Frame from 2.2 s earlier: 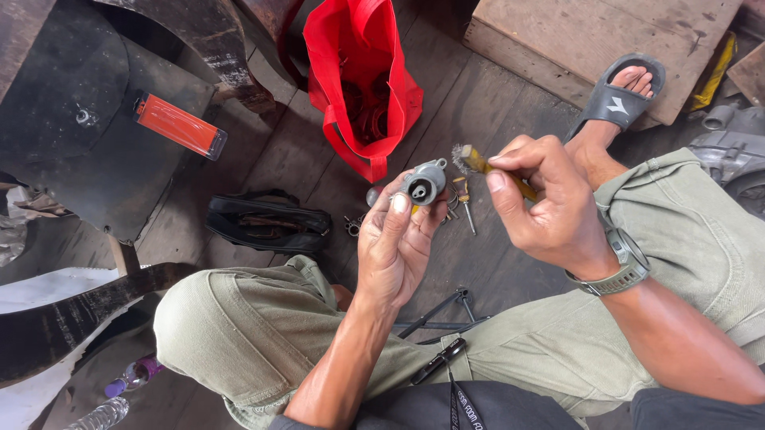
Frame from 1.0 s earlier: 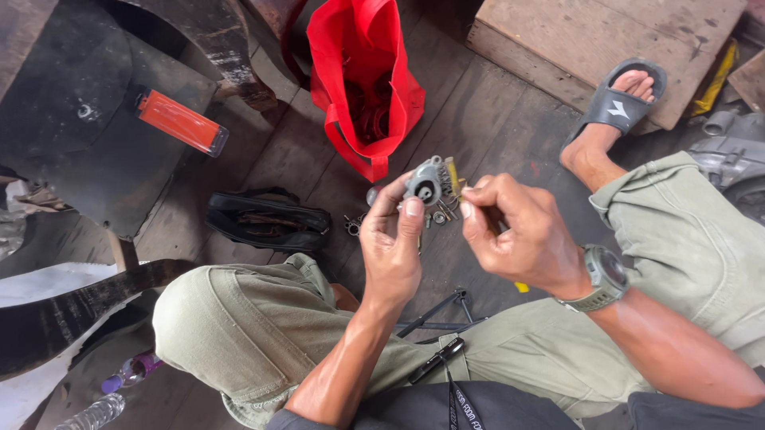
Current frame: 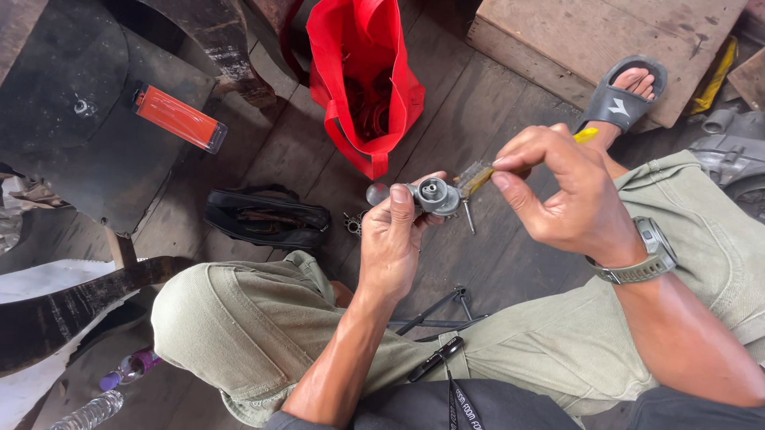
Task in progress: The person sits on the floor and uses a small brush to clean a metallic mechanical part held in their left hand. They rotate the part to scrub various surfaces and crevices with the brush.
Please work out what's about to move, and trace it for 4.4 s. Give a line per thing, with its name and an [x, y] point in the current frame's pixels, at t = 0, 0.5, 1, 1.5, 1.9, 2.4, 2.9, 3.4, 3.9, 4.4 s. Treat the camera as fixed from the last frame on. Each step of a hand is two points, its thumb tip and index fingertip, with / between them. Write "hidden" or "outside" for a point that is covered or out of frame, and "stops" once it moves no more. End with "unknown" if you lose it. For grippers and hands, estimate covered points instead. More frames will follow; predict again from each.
yellow-handled small brush: [493, 172] [475, 197] [471, 200] [473, 198] [473, 198] [503, 170] [476, 195] [479, 190] [482, 188] [523, 159]
left hand: [399, 189]/[442, 197] [421, 195]/[438, 187] [419, 195]/[432, 192] [422, 195]/[430, 188] [420, 196]/[425, 189] [400, 188]/[420, 187] [412, 192]/[425, 189] [414, 190]/[428, 193] [409, 191]/[425, 193] [414, 199]/[426, 182]
right hand: [497, 171]/[512, 171] [472, 202]/[494, 206] [466, 201]/[490, 207] [470, 198]/[492, 206] [471, 197]/[493, 204] [506, 169]/[521, 175] [473, 195]/[492, 200] [478, 190]/[495, 198] [482, 188]/[497, 193] [520, 161]/[536, 163]

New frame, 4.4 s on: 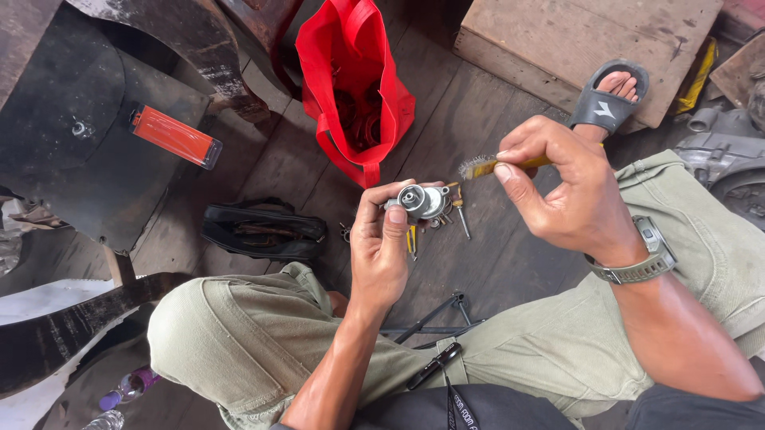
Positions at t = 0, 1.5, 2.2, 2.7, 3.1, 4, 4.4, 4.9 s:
small grey metal carburetor part: [423, 201] [418, 203] [428, 215] [435, 220] [404, 200] [418, 200] [404, 194] [393, 190]
yellow-handled small brush: [503, 165] [466, 206] [461, 207] [459, 207] [491, 191] [464, 205] [452, 219] [471, 195]
left hand: [399, 207]/[411, 190] [430, 217]/[392, 191] [440, 227]/[400, 194] [450, 234]/[413, 195] [416, 219]/[375, 173] [422, 216]/[412, 185] [405, 208]/[398, 178] [395, 201]/[392, 170]
right hand: [500, 167]/[516, 168] [457, 202]/[467, 213] [461, 204]/[475, 222] [458, 207]/[472, 227] [479, 191]/[495, 200] [454, 203]/[461, 211] [443, 213]/[452, 218] [462, 194]/[467, 202]

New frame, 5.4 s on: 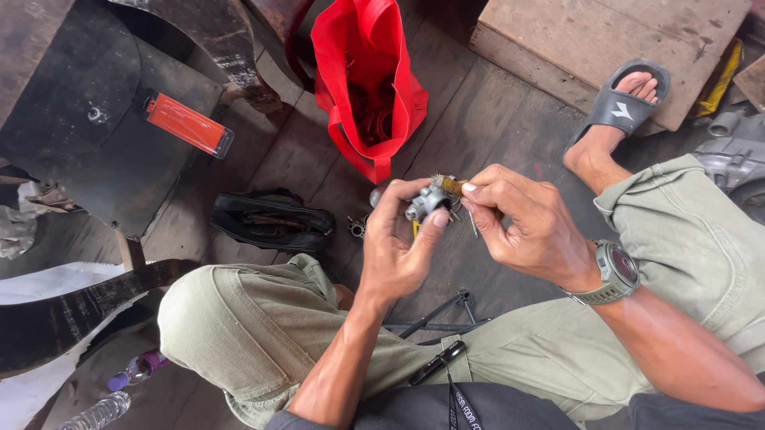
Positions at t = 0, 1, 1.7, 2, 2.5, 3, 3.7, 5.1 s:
yellow-handled small brush: [469, 191] [477, 198] [470, 197] [472, 195] [470, 197] [470, 204] [484, 186] [481, 195]
right hand: [470, 193]/[471, 208] [474, 196]/[482, 206] [470, 199]/[485, 214] [474, 197]/[489, 209] [472, 196]/[483, 206] [470, 207]/[482, 224] [485, 186]/[500, 202] [484, 196]/[498, 211]

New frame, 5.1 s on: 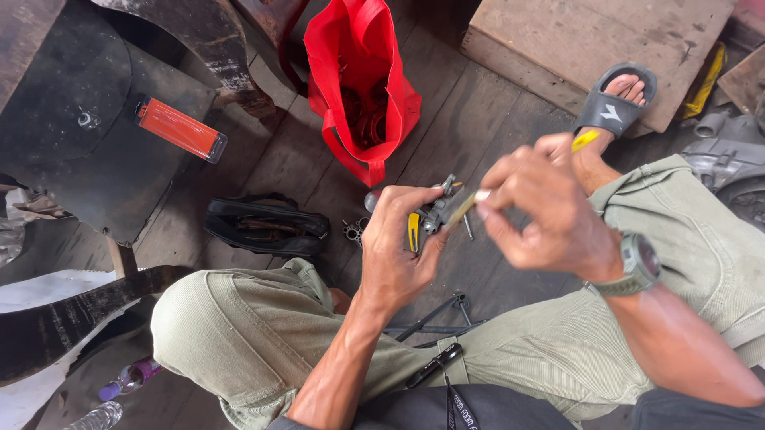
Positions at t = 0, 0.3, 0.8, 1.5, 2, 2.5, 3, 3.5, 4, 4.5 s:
small grey metal carburetor part: [435, 208] [435, 207] [441, 207] [434, 204] [437, 204] [436, 203] [451, 200] [445, 202] [440, 198] [430, 193]
yellow-handled small brush: [476, 197] [476, 198] [484, 188] [481, 192] [473, 208] [519, 164] [495, 182] [488, 184] [483, 188] [498, 165]
left hand: [450, 219]/[439, 187] [448, 217]/[436, 184] [456, 220]/[439, 185] [452, 221]/[414, 180] [443, 219]/[413, 180] [437, 223]/[426, 161] [439, 218]/[444, 174] [435, 217]/[438, 171] [432, 213]/[434, 170] [436, 210]/[426, 167]
right hand: [478, 198]/[492, 213] [477, 200]/[490, 213] [484, 190]/[497, 200] [481, 194]/[494, 205] [473, 210]/[485, 226] [522, 166]/[536, 168] [498, 183]/[509, 188] [488, 188]/[499, 191] [483, 190]/[493, 191] [499, 170]/[513, 175]

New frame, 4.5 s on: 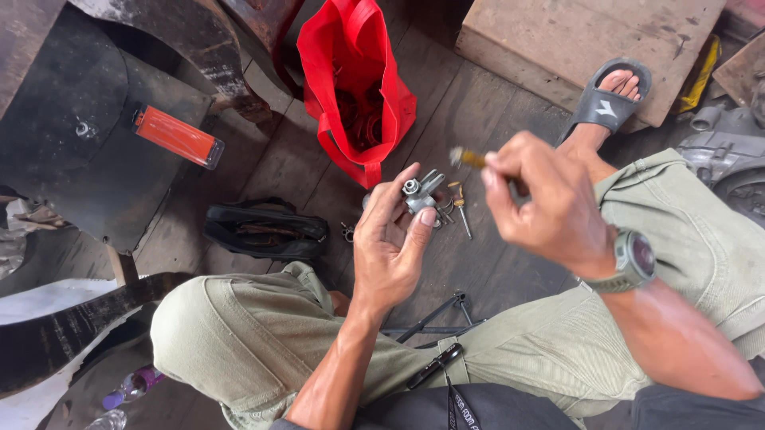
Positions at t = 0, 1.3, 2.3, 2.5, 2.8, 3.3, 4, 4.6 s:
small grey metal carburetor part: [422, 193] [419, 193] [429, 198] [428, 197] [429, 198] [434, 202] stops
yellow-handled small brush: [489, 165] [491, 163] [478, 176] [465, 194] [468, 186] [469, 193] [490, 175] [475, 182]
left hand: [429, 211]/[418, 168] [426, 212]/[411, 166] [439, 213]/[416, 198] [436, 209]/[418, 199] [433, 208]/[422, 200] [437, 214]/[425, 206] [421, 213]/[423, 167] [428, 213]/[423, 176]
right hand: [490, 169]/[504, 174] [488, 162]/[494, 170] [477, 177]/[480, 188] [464, 195]/[470, 205] [465, 191]/[473, 201] [468, 195]/[478, 207] [488, 179]/[494, 176] [472, 182]/[480, 188]

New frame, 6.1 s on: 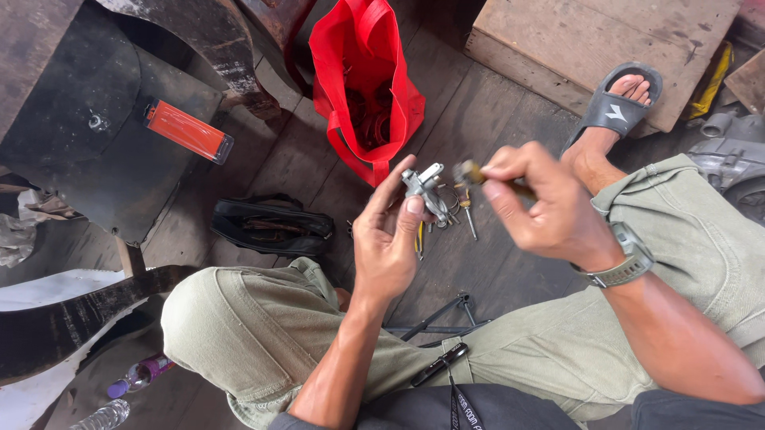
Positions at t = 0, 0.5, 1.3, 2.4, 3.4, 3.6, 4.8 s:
small grey metal carburetor part: [426, 191] [433, 195] [430, 191] [451, 129] [452, 100] stops
yellow-handled small brush: [491, 179] [478, 191] [472, 190] [503, 87] [513, 92] [514, 94] [502, 104]
left hand: [418, 200]/[412, 157] [419, 207]/[409, 165] [431, 204]/[416, 168] [463, 161]/[447, 85] [471, 150]/[447, 53] [472, 149]/[447, 52] [444, 121]/[452, 63]
right hand: [487, 184]/[491, 179] [476, 189]/[478, 195] [466, 189]/[474, 192] [499, 94]/[511, 86] [510, 101]/[520, 106] [512, 98]/[526, 105] [505, 103]/[517, 123]

